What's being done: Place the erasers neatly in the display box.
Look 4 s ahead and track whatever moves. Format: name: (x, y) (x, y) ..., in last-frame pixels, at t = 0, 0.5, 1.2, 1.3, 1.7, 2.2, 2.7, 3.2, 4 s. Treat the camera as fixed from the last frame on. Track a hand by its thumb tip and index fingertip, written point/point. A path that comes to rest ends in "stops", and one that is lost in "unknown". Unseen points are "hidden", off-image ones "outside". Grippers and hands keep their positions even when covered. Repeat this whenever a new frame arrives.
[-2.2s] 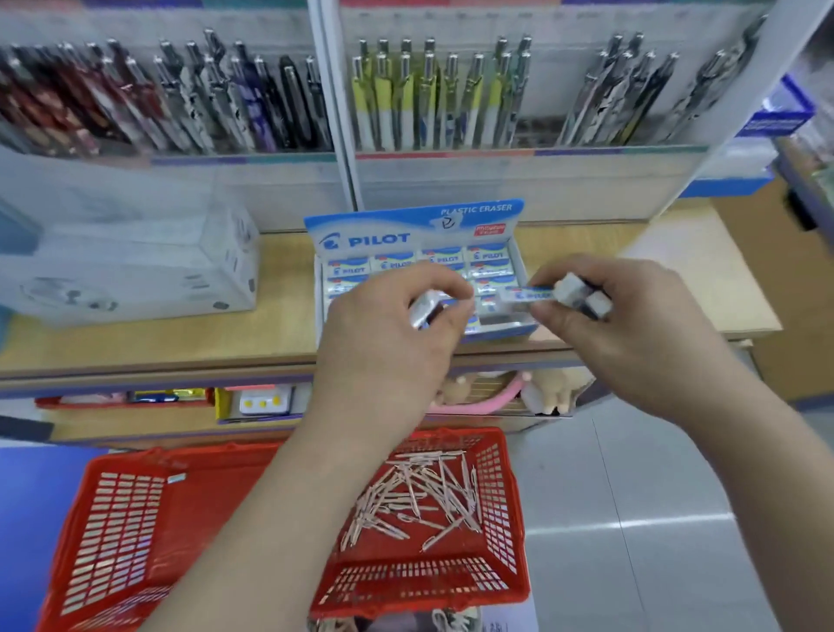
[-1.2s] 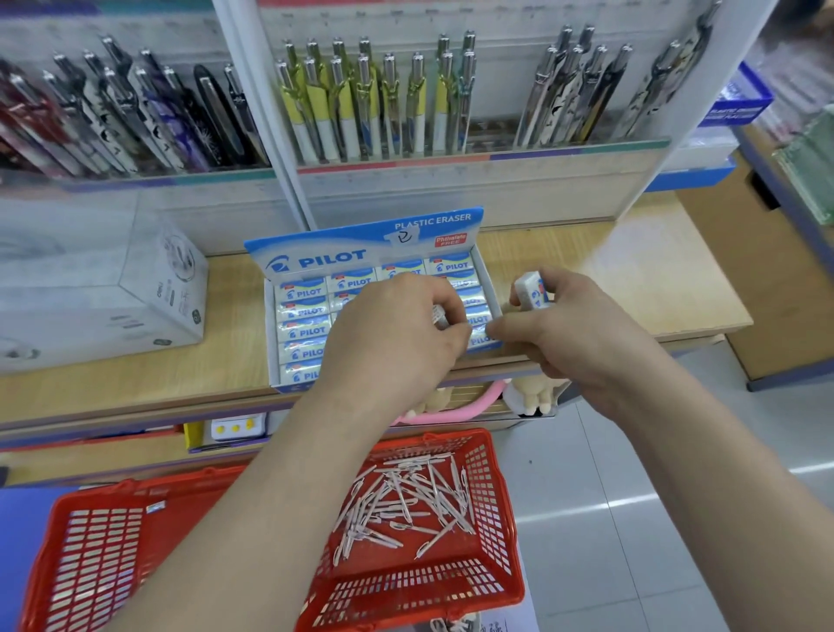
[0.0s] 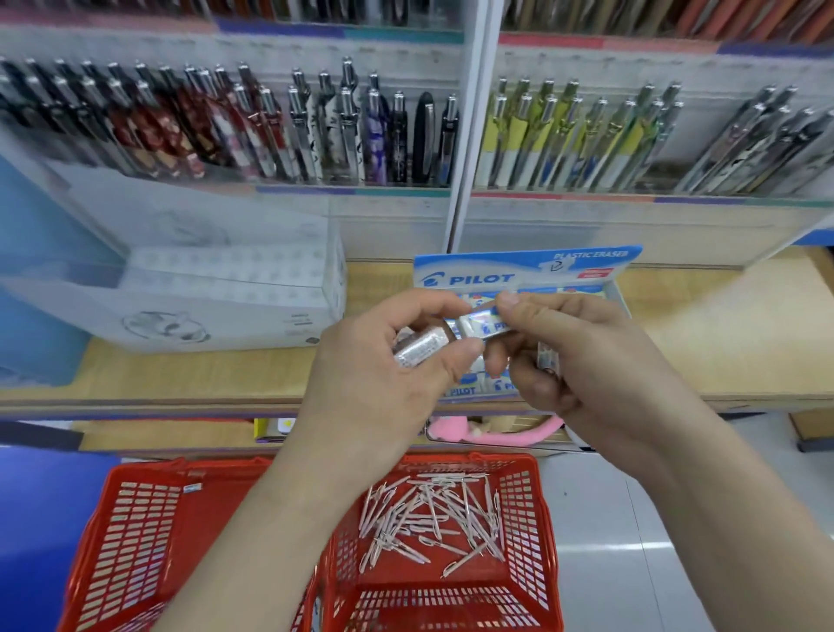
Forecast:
white and blue Pilot eraser: (485, 323) (449, 299) stops
white and blue Pilot eraser: (549, 358) (513, 313) (503, 314) (506, 311) (486, 311) (452, 322) (445, 321) stops
white and blue Pilot eraser: (421, 347) (412, 320) (409, 319) (404, 317) (417, 329) (388, 345) (400, 341) (423, 354) (466, 349)
white and blue Pilot eraser: hidden hidden hidden hidden hidden hidden hidden (416, 391) (392, 363)
left hand: (478, 340)/(481, 318) (433, 306)/(424, 280) (430, 300)/(431, 284) (429, 290)/(432, 285) (474, 319)/(479, 287) (423, 317)/(416, 291) (431, 317)/(422, 296) (405, 292)/(476, 314) (473, 356)/(471, 313)
right hand: (496, 299)/(481, 334) (459, 305)/(464, 304) (468, 324)/(467, 303) (481, 321)/(465, 296) (471, 333)/(478, 272) (464, 336)/(459, 318) (459, 329)/(456, 311) (408, 379)/(396, 326) (477, 334)/(459, 326)

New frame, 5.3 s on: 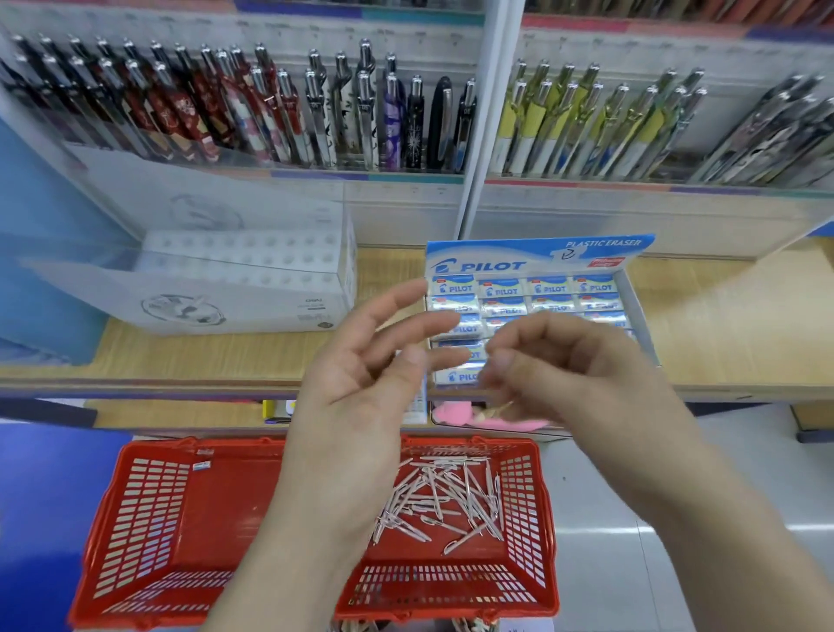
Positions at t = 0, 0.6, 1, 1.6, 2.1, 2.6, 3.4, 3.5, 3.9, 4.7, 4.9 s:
white and blue Pilot eraser: (414, 401) (484, 389) (482, 364) (477, 351) (469, 352) (460, 348) hidden hidden hidden hidden hidden
white and blue Pilot eraser: (201, 465) (201, 465) (201, 465) (201, 465) (201, 465) (201, 465) (201, 465) (201, 465) (201, 465) (221, 479) (205, 507)
left hand: (425, 347)/(435, 283) (473, 409)/(475, 373) (470, 358)/(478, 374) (463, 357)/(474, 322) (455, 367)/(450, 341) (443, 351)/(448, 326) outside outside (127, 584)/(143, 564) (223, 477)/(224, 475) (205, 492)/(197, 505)
right hand: (488, 360)/(489, 358) (490, 408)/(485, 377) (491, 375)/(488, 355) (481, 347)/(478, 338) (478, 365)/(477, 341) (478, 350)/(473, 335) (254, 546)/(232, 558) (224, 548)/(202, 555) (221, 543)/(217, 521) (226, 496)/(226, 477) (198, 519)/(191, 510)

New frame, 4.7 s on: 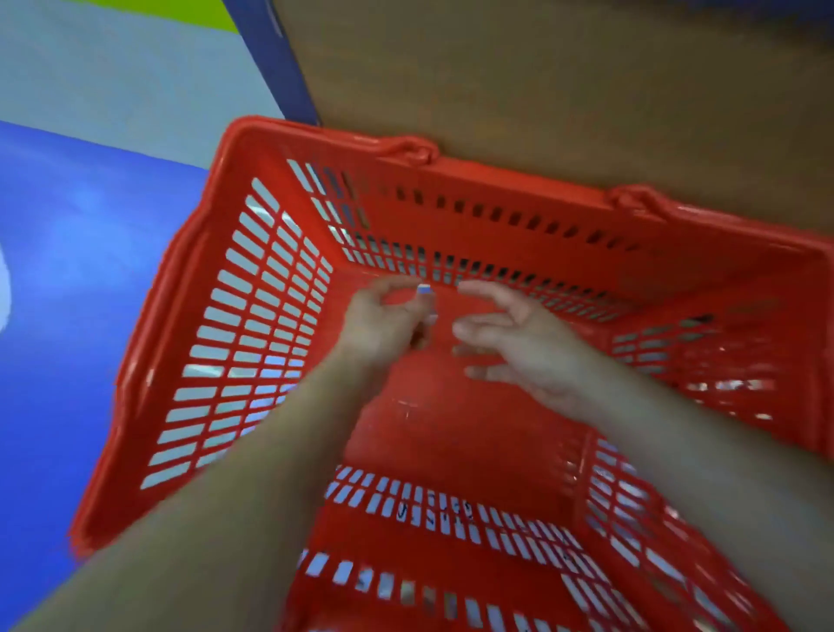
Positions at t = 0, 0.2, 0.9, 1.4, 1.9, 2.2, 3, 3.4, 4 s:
white and blue Pilot eraser: (425, 297) (502, 331) hidden hidden hidden hidden hidden hidden hidden
left hand: (430, 295)/(430, 292) (491, 288)/(463, 319) unknown
right hand: (450, 334)/(448, 293) (469, 365)/(454, 329) unknown

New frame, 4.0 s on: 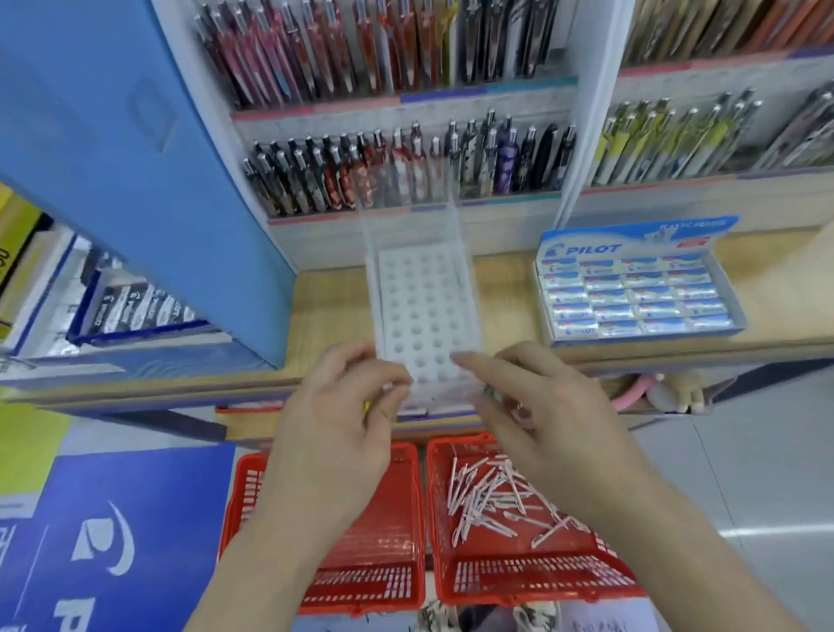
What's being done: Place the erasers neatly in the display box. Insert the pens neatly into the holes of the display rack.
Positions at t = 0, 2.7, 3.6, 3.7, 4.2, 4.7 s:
translucent pen display rack with holes: (424, 313) (423, 283) (423, 283) (423, 283) (423, 283) (421, 347)
bunch of white pens: hidden (792, 549) (420, 464) (430, 447) (562, 328) (554, 284)
white pen: hidden hidden (250, 206) (295, 205) (376, 293) (448, 339)
left hand: (401, 386)/(411, 383) (751, 511)/(759, 522) (379, 221)/(366, 276) (419, 253)/(377, 287) (364, 327)/(386, 278) (447, 359)/(468, 343)
right hand: (475, 395)/(450, 349) (792, 572)/(761, 555) (434, 535)/(396, 575) (413, 528)/(385, 575) (493, 355)/(520, 377) (531, 332)/(547, 342)

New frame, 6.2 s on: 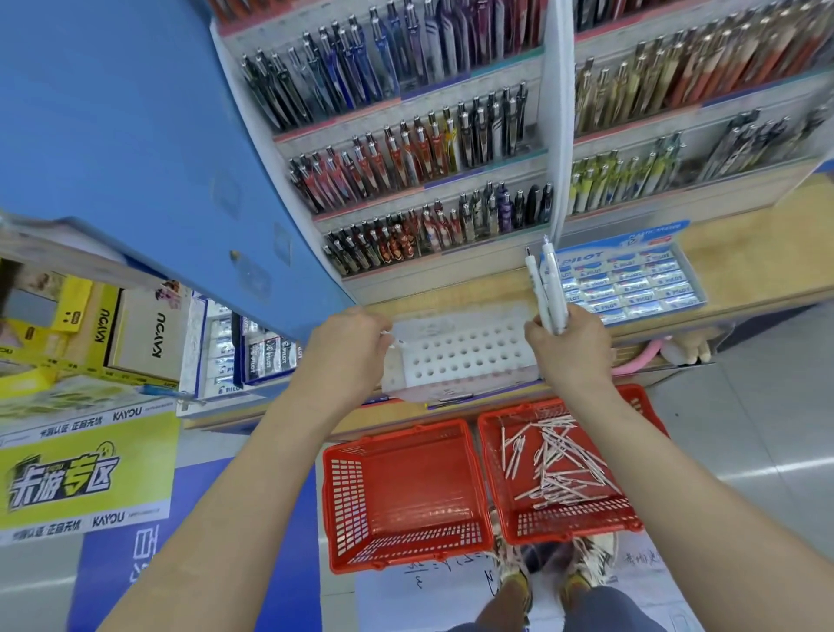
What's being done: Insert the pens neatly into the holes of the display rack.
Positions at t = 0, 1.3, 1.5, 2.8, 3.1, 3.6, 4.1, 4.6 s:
translucent pen display rack with holes: (463, 352) (449, 318) (436, 315) stops
bunch of white pens: (549, 297) (535, 298) (505, 322) (528, 341) (528, 342) (504, 327) (502, 327) (486, 324)
white pen: (390, 337) (394, 299) stops
white pen: hidden hidden (464, 318) (389, 311) stops
left hand: (387, 327)/(386, 332) (381, 290)/(375, 264) (434, 281)/(437, 266) (387, 286)/(382, 285) (379, 281)/(376, 282) (383, 295)/(387, 297) (388, 293)/(390, 301) (426, 274)/(427, 289)
right hand: (532, 320)/(541, 329) (502, 312)/(513, 323) (474, 342)/(487, 362) (507, 325)/(490, 324) (508, 328)/(489, 328) (490, 323)/(476, 322) (485, 319)/(472, 314) (453, 335)/(443, 334)

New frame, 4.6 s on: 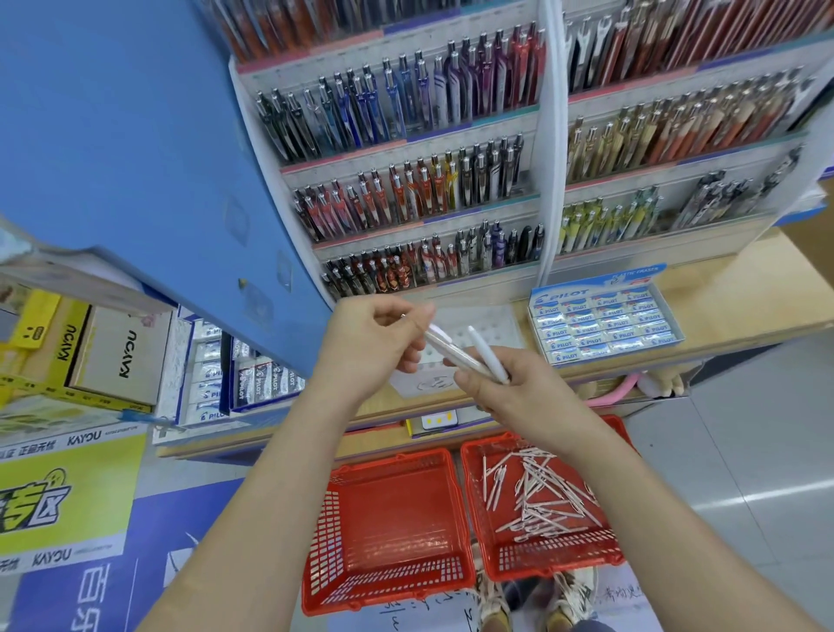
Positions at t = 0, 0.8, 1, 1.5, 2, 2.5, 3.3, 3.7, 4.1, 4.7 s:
translucent pen display rack with holes: (456, 349) (456, 349) (440, 348) (445, 346) (447, 347) (445, 348) (454, 354) (441, 353) stops
bunch of white pens: (486, 357) (489, 348) (483, 353) (479, 361) (482, 356) (486, 348) (546, 351) (494, 360) (455, 397) (458, 398)
white pen: (450, 348) (385, 324) (378, 338) (391, 346) stops
white pen: hidden hidden hidden hidden hidden hidden (444, 336) (381, 333) (382, 350) (382, 353)
left hand: (430, 307)/(430, 321) (354, 294)/(361, 299) (369, 309)/(365, 316) (383, 321)/(379, 328) (384, 327)/(383, 332) (388, 329)/(378, 335) (412, 332)/(415, 324) (359, 313)/(362, 317) (372, 335)/(372, 337) (374, 337)/(375, 344)
right hand: (454, 367)/(443, 366) (477, 361)/(485, 374) (467, 367)/(478, 386) (464, 373)/(475, 403) (470, 364)/(476, 392) (472, 360)/(468, 387) (497, 324)/(500, 333) (478, 374)/(480, 376) (461, 416)/(471, 413) (463, 413)/(468, 407)

